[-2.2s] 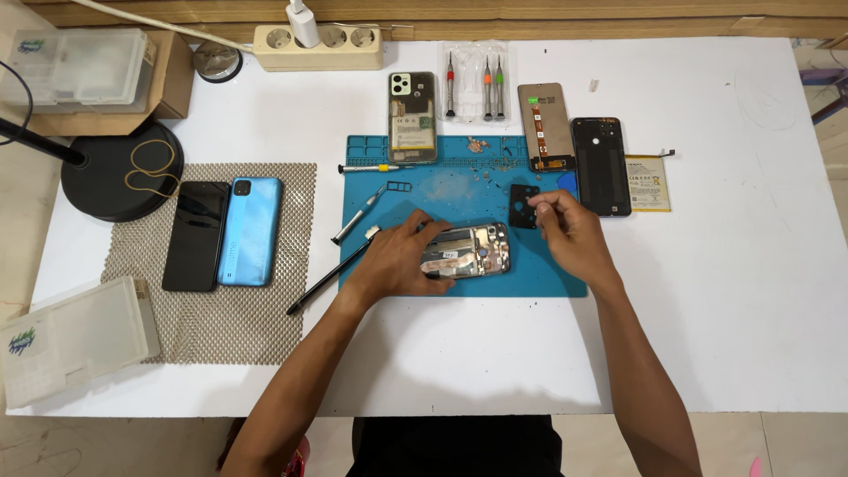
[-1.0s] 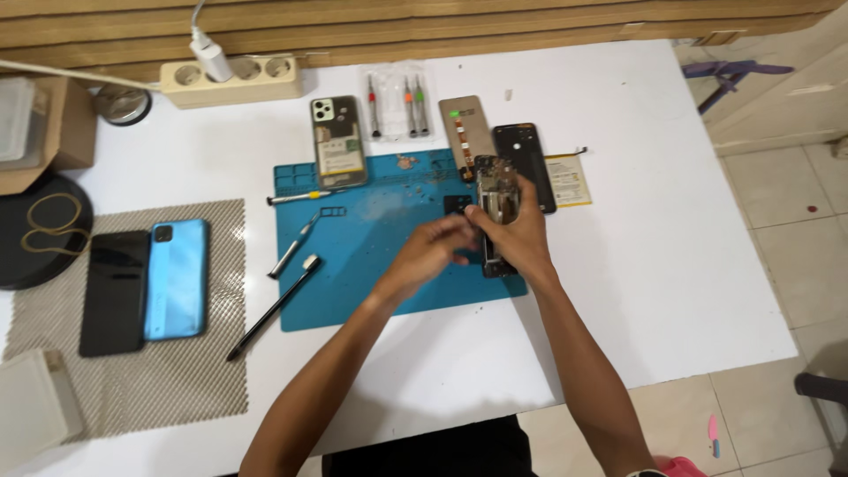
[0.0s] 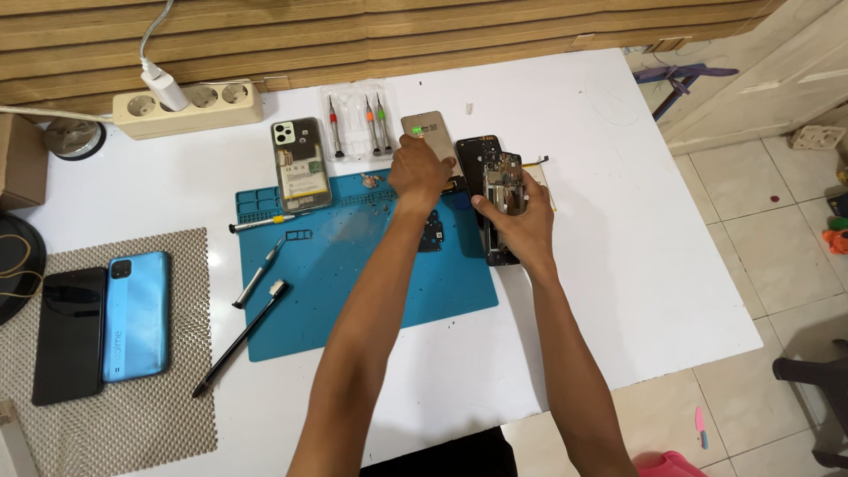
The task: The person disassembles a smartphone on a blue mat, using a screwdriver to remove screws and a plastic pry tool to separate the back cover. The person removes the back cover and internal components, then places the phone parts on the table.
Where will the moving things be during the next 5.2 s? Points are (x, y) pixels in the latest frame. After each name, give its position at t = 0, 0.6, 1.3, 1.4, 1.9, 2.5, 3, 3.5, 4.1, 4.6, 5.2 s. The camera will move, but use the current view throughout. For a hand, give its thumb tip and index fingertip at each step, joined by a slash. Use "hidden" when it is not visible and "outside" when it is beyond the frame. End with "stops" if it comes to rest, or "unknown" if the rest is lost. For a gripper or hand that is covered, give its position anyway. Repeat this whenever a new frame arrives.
opened phone chassis with exposed circuit board: (502, 205) (502, 205) (462, 222) (457, 226) (448, 226) (439, 235) (440, 232) (452, 235) (454, 237) (453, 241) (449, 242)
phone display panel with flex cable: (432, 150) (442, 135) (392, 201) (390, 214) (394, 244) (394, 250) (391, 268) (404, 270) (414, 277) (411, 284) (407, 287)
left hand: (454, 164)/(412, 151) (449, 152)/(440, 149) (359, 195)/(400, 191) (359, 213)/(394, 206) (397, 270)/(390, 236) (399, 278)/(392, 245) (390, 276)/(395, 247) (414, 291)/(407, 257) (421, 298)/(415, 263) stops
right hand: (474, 201)/(512, 173) (485, 192)/(507, 176) (480, 196)/(452, 187) (476, 200)/(451, 185) (475, 207)/(442, 184) (458, 223)/(460, 173) (445, 226)/(453, 175) (460, 236)/(456, 179) (468, 260)/(461, 186) (462, 266)/(456, 190) (458, 265)/(458, 181)

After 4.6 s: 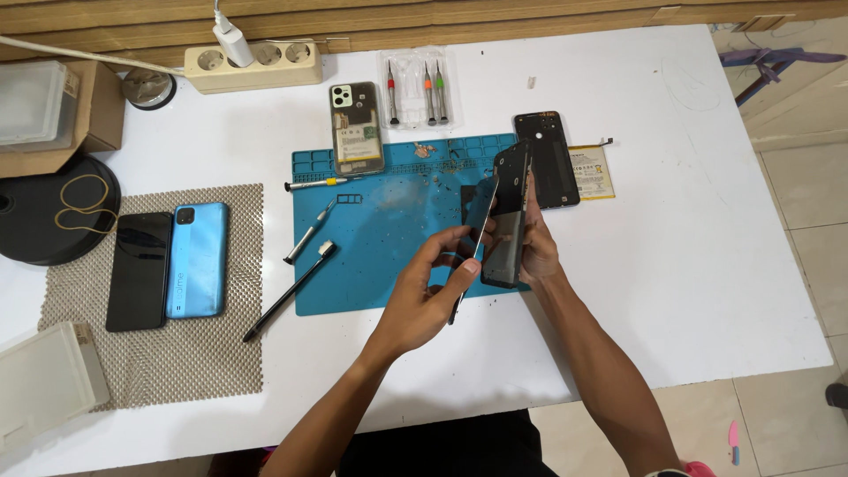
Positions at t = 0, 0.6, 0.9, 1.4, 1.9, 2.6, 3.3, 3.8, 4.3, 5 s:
opened phone chassis with exposed circuit board: (507, 215) (503, 215) (496, 213) (487, 212) (481, 222) (469, 213) (444, 213) (448, 226) stops
phone display panel with flex cable: (474, 244) (470, 247) (473, 236) (467, 222) (473, 224) (460, 217) hidden hidden hidden hidden
left hand: (475, 266)/(469, 231) (472, 266)/(469, 234) (476, 253)/(471, 223) (465, 238)/(465, 207) (473, 244)/(472, 209) (464, 250)/(458, 205) (440, 221)/(434, 204) (445, 238)/(438, 215) (441, 213)/(438, 216) (441, 212)/(437, 214)
right hand: (514, 241)/(516, 163) (511, 239)/(518, 154) (505, 242)/(516, 157) (495, 245)/(516, 155) (489, 248)/(493, 162) (470, 235)/(491, 164) (463, 226)/(462, 219) (472, 218)/(468, 204) (463, 226)/(462, 211) (459, 228)/(463, 214)

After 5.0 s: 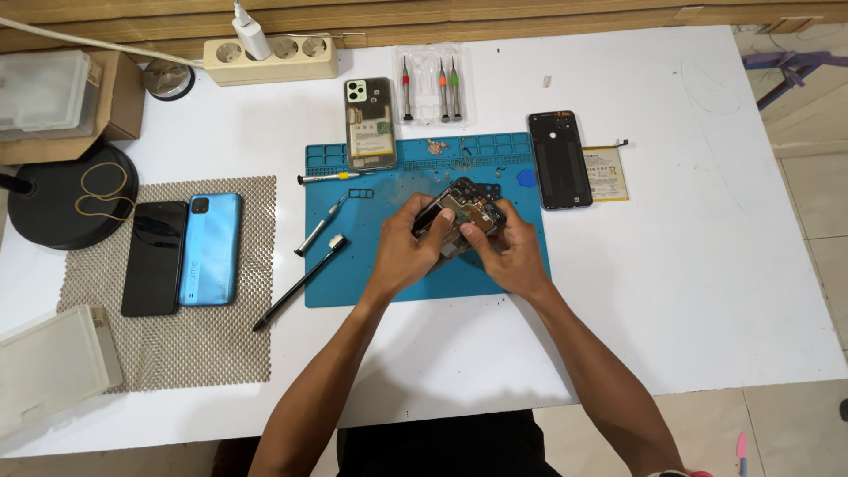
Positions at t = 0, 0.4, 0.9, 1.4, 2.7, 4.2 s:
opened phone chassis with exposed circuit board: (457, 221) (452, 218) (411, 255) (421, 261) stops
yellow-edged phone battery: (606, 174) (606, 174) (606, 174) (606, 174) (606, 174) (437, 169)
silver screwdriver with blue tip: (321, 227) (321, 227) (321, 227) (321, 227) (366, 207) (354, 212)
left hand: (449, 212)/(445, 213) (443, 198)/(445, 202) (420, 231)/(420, 229) (445, 268)/(433, 230) (371, 210)/(373, 202) (442, 218)/(420, 161)
right hand: (467, 228)/(471, 214) (470, 224)/(472, 209) (512, 190)/(498, 206) (487, 220)/(500, 175) (544, 177)/(553, 161) (447, 201)/(453, 202)

